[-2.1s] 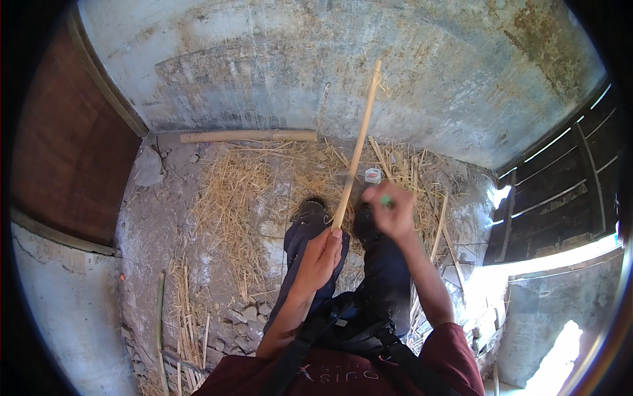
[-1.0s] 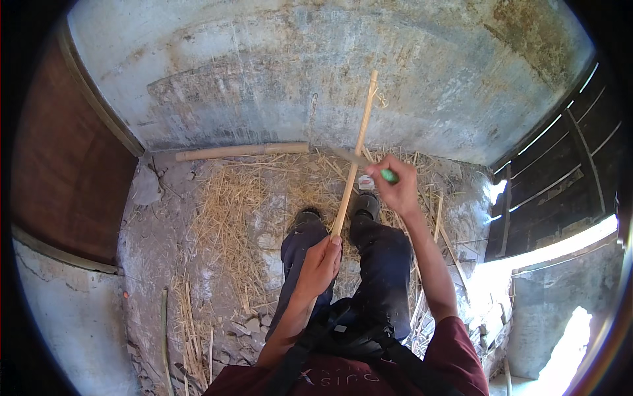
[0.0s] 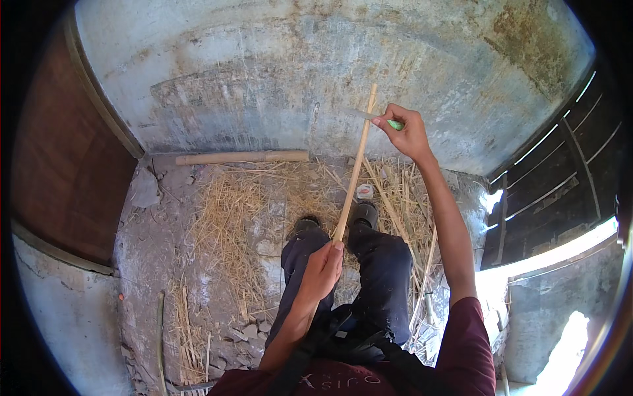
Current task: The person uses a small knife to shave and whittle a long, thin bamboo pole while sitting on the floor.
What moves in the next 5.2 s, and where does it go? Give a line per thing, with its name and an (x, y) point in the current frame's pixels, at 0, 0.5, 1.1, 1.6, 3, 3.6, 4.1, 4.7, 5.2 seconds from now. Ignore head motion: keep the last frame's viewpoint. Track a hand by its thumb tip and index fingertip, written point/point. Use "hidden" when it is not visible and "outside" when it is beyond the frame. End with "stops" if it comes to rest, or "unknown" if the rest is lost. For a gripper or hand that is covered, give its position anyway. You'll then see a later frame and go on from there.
long thin bamboo strip: (350, 194) (353, 191) (353, 194) (353, 193) (344, 189) (348, 192) (348, 191) (355, 196) (363, 199)
small green-handled knife: (377, 119) (436, 108) (362, 161) (383, 123) (364, 111) (366, 118) (424, 106) (370, 128) (411, 99)
right hand: (371, 122)/(383, 124) (420, 101)/(425, 111) (368, 164)/(380, 165) (382, 123)/(396, 130) (371, 121)/(376, 111) (379, 123)/(381, 123) (423, 112)/(425, 116) (385, 137)/(384, 134) (409, 111)/(413, 112)

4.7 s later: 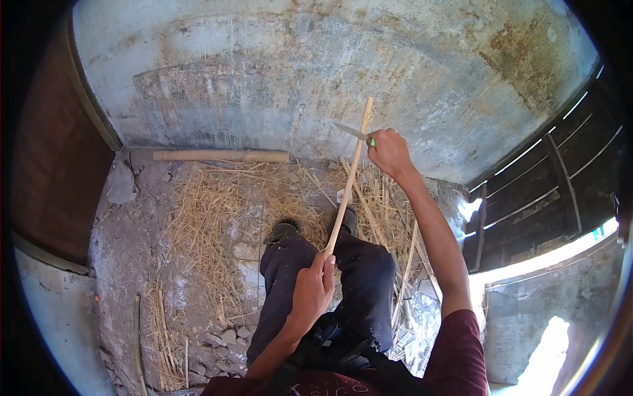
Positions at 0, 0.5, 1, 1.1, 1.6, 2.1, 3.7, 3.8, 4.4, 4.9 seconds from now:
long thin bamboo strip: (343, 206) (352, 210) (339, 205) (333, 201) (195, 221) (117, 329) (333, 320) (334, 320) (360, 327) (395, 295)
small green-handled knife: (360, 136) (403, 107) hidden hidden hidden hidden (422, 322) (422, 322) (453, 308) (410, 324)
left hand: (333, 259)/(329, 264) (331, 262)/(328, 265) (323, 259)/(325, 267) (321, 257)/(325, 267) (207, 223)/(226, 223) unknown
right hand: (375, 146)/(374, 142) (399, 120)/(402, 120) (406, 216)/(403, 216) (405, 235)/(400, 230) (401, 293)/(395, 289) (411, 295)/(406, 288) (447, 304)/(446, 305) (448, 304)/(447, 305) (464, 296)/(461, 282) (407, 320)/(400, 313)

